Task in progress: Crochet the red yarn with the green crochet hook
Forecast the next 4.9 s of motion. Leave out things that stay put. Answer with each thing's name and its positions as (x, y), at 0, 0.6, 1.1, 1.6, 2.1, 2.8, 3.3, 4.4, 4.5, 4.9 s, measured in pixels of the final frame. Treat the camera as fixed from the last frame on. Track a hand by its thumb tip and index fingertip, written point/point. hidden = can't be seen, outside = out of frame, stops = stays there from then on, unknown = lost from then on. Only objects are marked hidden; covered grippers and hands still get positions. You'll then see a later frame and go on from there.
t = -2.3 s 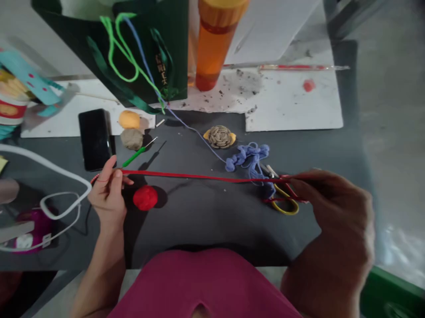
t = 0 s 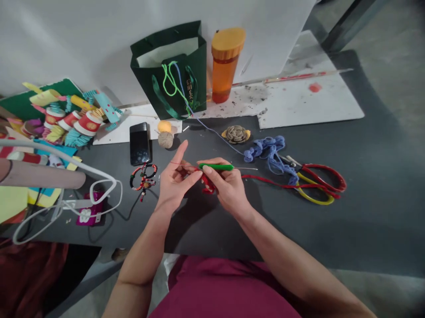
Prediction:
green crochet hook: (218, 167) (219, 166) (219, 171) (216, 174) (224, 170) (230, 172) (225, 173) (229, 175) stops
red crocheted yarn strand: (256, 178) (257, 179) (257, 181) (250, 185) (258, 193) (216, 204) (213, 201) (216, 200) stops
left hand: (202, 172)/(188, 141) (199, 169)/(193, 141) (197, 168)/(197, 147) (199, 168)/(198, 147) (209, 181)/(206, 141) (210, 180)/(209, 152) (212, 185)/(206, 155) (211, 184)/(199, 150) stops
right hand: (201, 165)/(197, 166) (206, 166)/(200, 165) (202, 170)/(198, 166) (200, 172)/(197, 167) (207, 173)/(206, 169) (219, 175)/(218, 169) (214, 176)/(213, 172) (213, 179)/(213, 174) stops

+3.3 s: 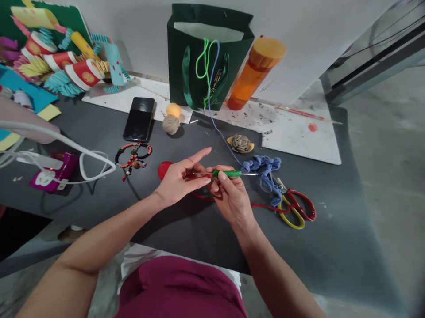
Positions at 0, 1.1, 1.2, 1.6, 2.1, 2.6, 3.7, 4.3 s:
green crochet hook: (228, 174) (233, 177) (233, 177) (234, 179) (232, 185) (234, 180) (235, 181) (241, 188)
left hand: (212, 182)/(212, 150) (212, 180)/(207, 144) (212, 179)/(206, 145) (212, 181)/(205, 146) (213, 178)/(210, 153) (213, 180)/(208, 152) stops
right hand: (217, 173)/(214, 169) (215, 176)/(216, 171) (215, 176)/(216, 171) (216, 177)/(216, 173) (214, 180)/(216, 176) (216, 178)/(218, 174) (216, 178)/(214, 176) (222, 181)/(218, 178)

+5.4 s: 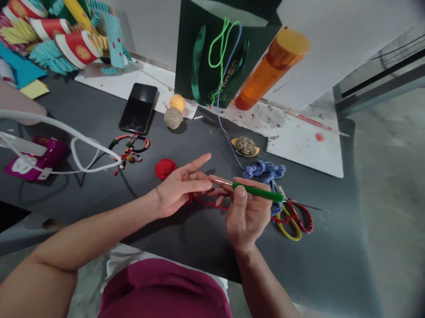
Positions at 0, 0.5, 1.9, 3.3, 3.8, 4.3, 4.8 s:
green crochet hook: (258, 192) (254, 179) (245, 187) (249, 192) (235, 212) (244, 196) (245, 194)
left hand: (214, 184)/(212, 156) (213, 192)/(225, 169) (217, 186)/(218, 161) (217, 193)/(221, 163) (216, 184)/(216, 158) (216, 187)/(216, 162) (217, 188)/(216, 161)
right hand: (237, 184)/(235, 182) (246, 177)/(237, 179) (228, 183)/(225, 182) (231, 186)/(227, 186) (212, 193)/(213, 188) (224, 189)/(221, 183) (226, 187)/(221, 182)

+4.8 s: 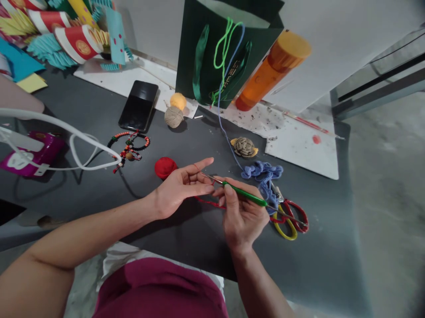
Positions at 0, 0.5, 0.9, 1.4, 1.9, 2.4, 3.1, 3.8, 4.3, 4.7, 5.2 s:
green crochet hook: (244, 193) (239, 190) (239, 196) (254, 187) (263, 188) (247, 200) (265, 189) (265, 197) (235, 210) (235, 214) (266, 193)
left hand: (216, 187)/(215, 161) (215, 187)/(210, 156) (216, 187)/(208, 152) (215, 187)/(209, 150) (215, 188)/(212, 150) (214, 185)/(212, 153) (215, 189)/(209, 151) (214, 188)/(210, 151) (215, 188)/(208, 146) (216, 188)/(215, 157) (214, 187)/(217, 161)
right hand: (225, 186)/(221, 181) (222, 184)/(217, 181) (221, 187)/(219, 182) (238, 183)/(231, 183) (248, 183)/(242, 185) (229, 192)/(227, 190) (250, 185)/(245, 188) (244, 190)/(239, 189) (216, 193)/(211, 189) (214, 195)/(213, 190) (248, 188)/(243, 186)

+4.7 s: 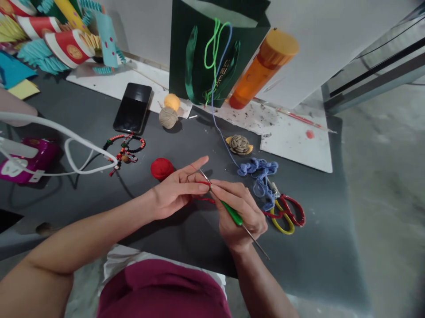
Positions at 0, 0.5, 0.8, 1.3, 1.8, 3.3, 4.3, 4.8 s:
green crochet hook: (230, 211) (260, 190) (241, 184) (242, 187) (248, 184) (254, 185) (261, 201) (261, 200)
left hand: (211, 186)/(210, 156) (209, 186)/(212, 160) (211, 189)/(214, 159) (211, 187)/(210, 156) (211, 185)/(209, 155) (210, 182)/(199, 145) (209, 181)/(199, 141) (209, 182)/(199, 140)
right hand: (210, 193)/(208, 189) (243, 185)/(237, 183) (229, 179)/(224, 179) (225, 182)/(220, 181) (234, 180)/(229, 180) (244, 181)/(236, 183) (243, 193)/(240, 193) (243, 192)/(240, 192)

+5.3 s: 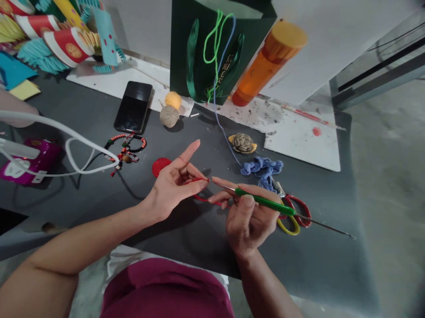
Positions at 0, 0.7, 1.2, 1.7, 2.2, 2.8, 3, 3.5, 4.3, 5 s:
green crochet hook: (264, 201) (265, 203) (261, 204) (258, 186) (241, 182) (261, 190) (260, 191) (258, 193) (250, 206) (240, 185)
red crocheted yarn strand: (203, 199) (202, 199) (206, 200) (205, 200) (207, 200) (207, 200) (207, 200) (207, 200) (201, 198) (205, 187)
left hand: (212, 186)/(201, 140) (213, 187)/(203, 141) (209, 186)/(203, 142) (213, 184)/(194, 141) (215, 192)/(188, 144) (213, 189)/(192, 136) (213, 189)/(191, 136) (213, 190)/(194, 138) (213, 184)/(191, 138) (217, 194)/(194, 140)
right hand: (245, 194)/(242, 194) (244, 194)/(242, 193) (237, 194)/(231, 188) (245, 181)/(238, 183) (234, 179)/(226, 180) (246, 184)/(239, 187) (245, 185)/(238, 186) (238, 186)/(229, 187) (227, 195)/(223, 190) (234, 184)/(230, 182)

